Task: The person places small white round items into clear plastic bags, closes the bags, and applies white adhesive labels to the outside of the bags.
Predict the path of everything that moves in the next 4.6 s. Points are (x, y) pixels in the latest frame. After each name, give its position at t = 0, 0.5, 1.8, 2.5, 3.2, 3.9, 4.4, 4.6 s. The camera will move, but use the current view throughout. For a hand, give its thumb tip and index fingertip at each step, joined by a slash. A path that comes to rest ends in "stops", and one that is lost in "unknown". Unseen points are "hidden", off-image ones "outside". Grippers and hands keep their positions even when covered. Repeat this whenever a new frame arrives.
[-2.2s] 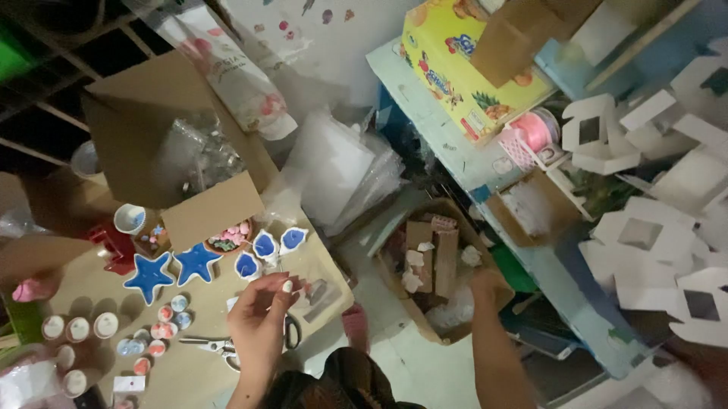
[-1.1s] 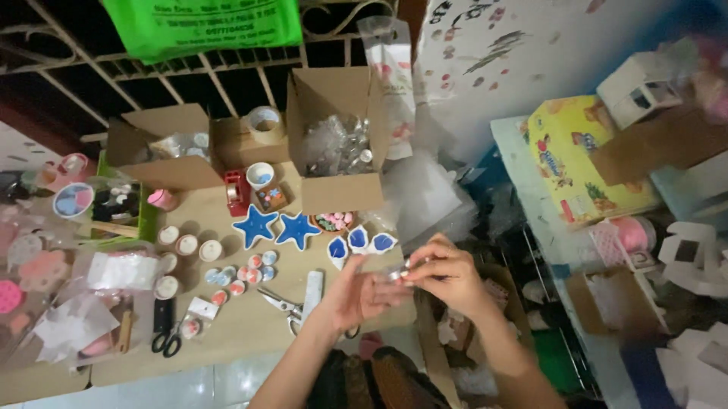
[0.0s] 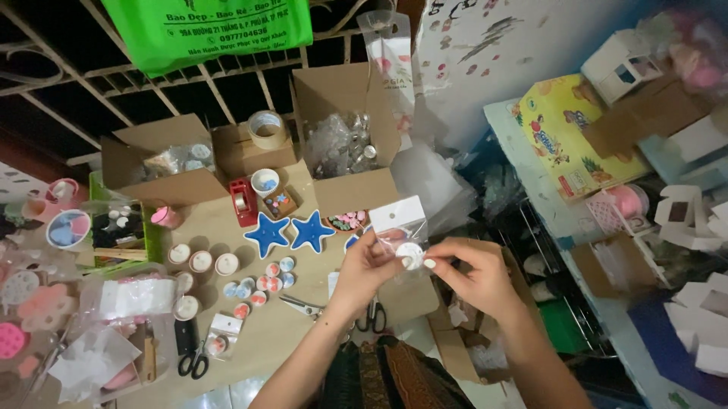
clear bag with white header holding a round candle: (404, 239) (411, 249) (416, 251) (378, 262) (277, 319) (236, 329) stops
white label strip: (334, 289) (334, 289) (334, 289) (334, 289) (296, 295) (286, 286) (290, 287) (301, 295)
left hand: (402, 264)/(400, 234) (398, 258)/(405, 248) (395, 260)/(411, 263) (371, 259)/(378, 251) (269, 317)/(269, 312) (177, 303)/(165, 295) (203, 348)/(197, 344) (211, 356)/(206, 351)
right hand: (433, 263)/(432, 255) (420, 247)/(421, 239) (419, 246)/(427, 242) (392, 254)/(405, 228) (336, 283)/(330, 281) (316, 295)/(314, 294) (310, 294)/(317, 288) (327, 291)/(347, 278)

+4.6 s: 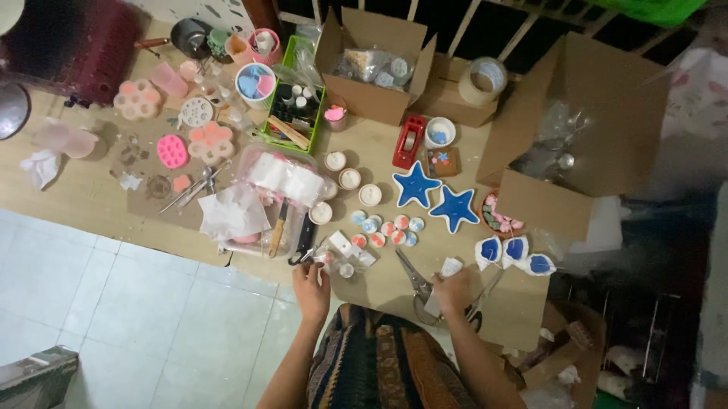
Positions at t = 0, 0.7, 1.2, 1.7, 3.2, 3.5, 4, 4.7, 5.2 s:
white label strip: (445, 284) (362, 301) (334, 284) (425, 270) (415, 307) (429, 313) (424, 320) stops
orange and white round candle: hidden hidden hidden (410, 293) (409, 287) (426, 289) (420, 296) stops
left hand: (323, 271)/(322, 264) (341, 292)/(341, 289) (299, 293)/(302, 285) (384, 268)/(388, 259) (377, 254)/(373, 244) (318, 215)/(316, 194) (317, 204)/(314, 196) (309, 203)/(307, 199) (311, 207)/(309, 203)
right hand: (436, 271)/(461, 270) (372, 259)/(371, 257) (359, 232)/(355, 228) (409, 309)/(416, 286) (413, 287)/(404, 277) (430, 287)/(421, 283) (424, 289)/(417, 291) stops

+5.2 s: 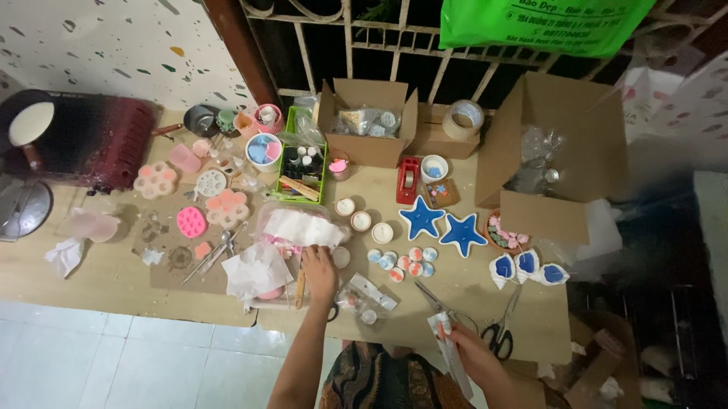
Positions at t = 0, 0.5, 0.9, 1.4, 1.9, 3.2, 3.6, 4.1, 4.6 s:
white label strip: (450, 353) (456, 332) (469, 305) (529, 298) (491, 338) (505, 322) (509, 309) (528, 334) (513, 339)
orange and white round candle: (440, 331) (447, 311) (451, 285) (522, 271) (479, 317) (493, 306) (493, 299) (500, 298) hidden
clear bag with white header: hidden (358, 243) (439, 255) (446, 245) (457, 252) (467, 207) (471, 214) (474, 230) (473, 247)
left hand: (329, 254)/(326, 250) (337, 242)/(339, 233) (427, 245)/(430, 231) (466, 283)/(464, 282) (475, 277)/(476, 276) (494, 244)/(488, 228) (502, 259)/(495, 239) (498, 283)/(494, 258) (490, 296)/(488, 267)
right hand: (446, 325)/(437, 326) (454, 313)/(444, 301) (456, 291)/(449, 268) (533, 277)/(526, 252) (488, 325)/(489, 300) (500, 319)/(509, 300) (505, 310)/(524, 290) (514, 313)/(532, 277) (500, 315)/(531, 277)

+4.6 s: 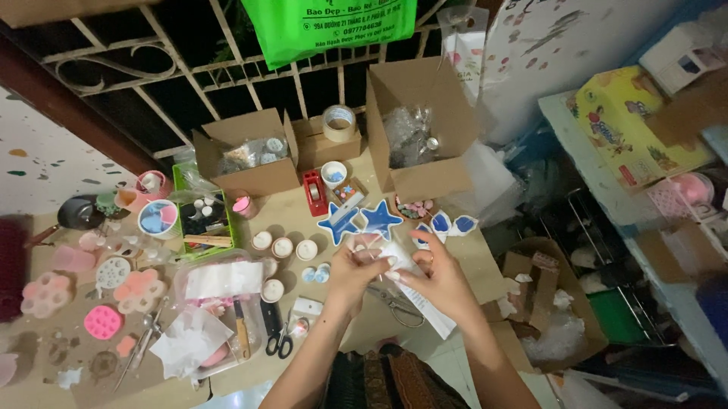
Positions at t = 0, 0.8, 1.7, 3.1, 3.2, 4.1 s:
white label strip: (417, 290) (411, 275) (417, 282) (404, 272) (404, 272) (413, 275)
orange and white round candle: hidden hidden (392, 284) (368, 270) (359, 266) (376, 274)
clear bag with white header: (359, 227) (357, 251) (384, 279) (355, 260) (348, 260) (377, 278)
left hand: (388, 262)/(379, 239) (376, 257)/(370, 254) (355, 276)/(378, 279) (358, 275)/(361, 274) (351, 274)/(354, 273) (357, 283)/(367, 282)
right hand: (400, 275)/(412, 232) (424, 285)/(417, 264) (445, 281)/(443, 287) (432, 279)/(427, 265) (434, 279)/(428, 271) (396, 278)/(392, 247)

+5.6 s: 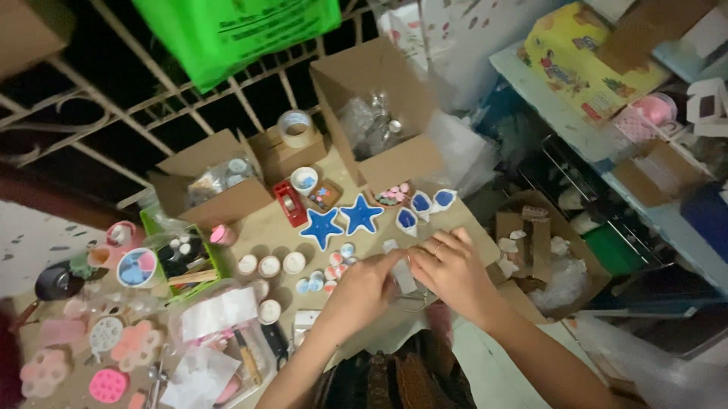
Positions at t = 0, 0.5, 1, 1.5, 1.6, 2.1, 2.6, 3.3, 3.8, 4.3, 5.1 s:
orange and white round candle: hidden (480, 236) (530, 194) (516, 191) (513, 191) (497, 188) (494, 201) (512, 216) (524, 227) (513, 238) (494, 225)
clear bag with white header: (409, 270) (477, 237) (533, 197) (519, 177) (524, 175) (493, 181) (485, 189) (502, 201) (505, 215) (495, 222) (487, 212)
left hand: (389, 282)/(406, 250) (469, 220)/(473, 208) (505, 178)/(506, 175) (526, 183)/(510, 175) (516, 185)/(523, 190) (499, 214)/(501, 206) (500, 228)/(497, 200) (499, 241)/(490, 197) (501, 229)/(499, 209) (465, 225)/(483, 229) (498, 243)/(474, 203)
right hand: (414, 259)/(413, 248) (572, 185)/(570, 183) (591, 207)/(596, 209) (537, 186)/(540, 176) (537, 175)/(535, 168) (539, 209)/(538, 201) (531, 213)/(532, 213) (528, 200)/(527, 195) (515, 192)/(519, 185) (505, 203)/(505, 200) (519, 217)/(516, 213)

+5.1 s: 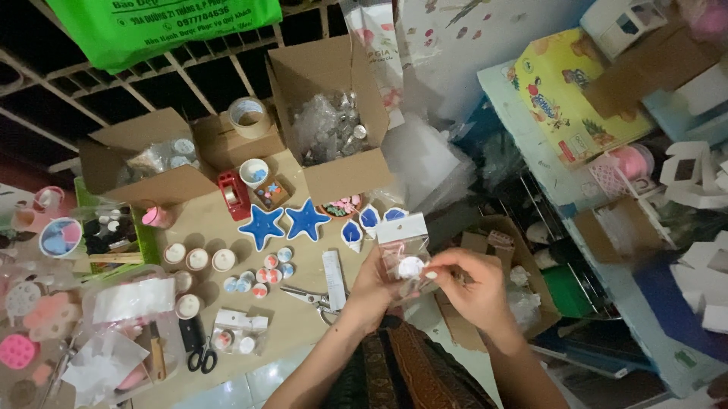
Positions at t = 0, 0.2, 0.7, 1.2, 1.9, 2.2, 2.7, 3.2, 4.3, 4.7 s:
orange and white round candle: (411, 268) (412, 264) (424, 279) (417, 283) hidden hidden hidden (455, 260) (267, 309) (227, 329)
clear bag with white header: (406, 253) (410, 250) (409, 256) (405, 261) (408, 259) (408, 259) (411, 258) (435, 254) (276, 302) (227, 325)
left hand: (413, 287)/(402, 238) (412, 281)/(412, 249) (418, 286)/(418, 258) (403, 270)/(411, 257) (379, 259)/(401, 258) (379, 262)/(405, 254) (381, 262)/(402, 257) (409, 263)/(427, 262) (251, 310)/(256, 305) (168, 358)/(180, 355)
right hand: (433, 268)/(432, 263) (434, 252)/(432, 251) (420, 249)/(421, 247) (411, 260)/(418, 252) (409, 265)/(418, 251) (406, 265)/(417, 251) (408, 263)/(418, 252) (430, 254)/(448, 235) (292, 287)/(285, 277) (224, 298)/(221, 286)

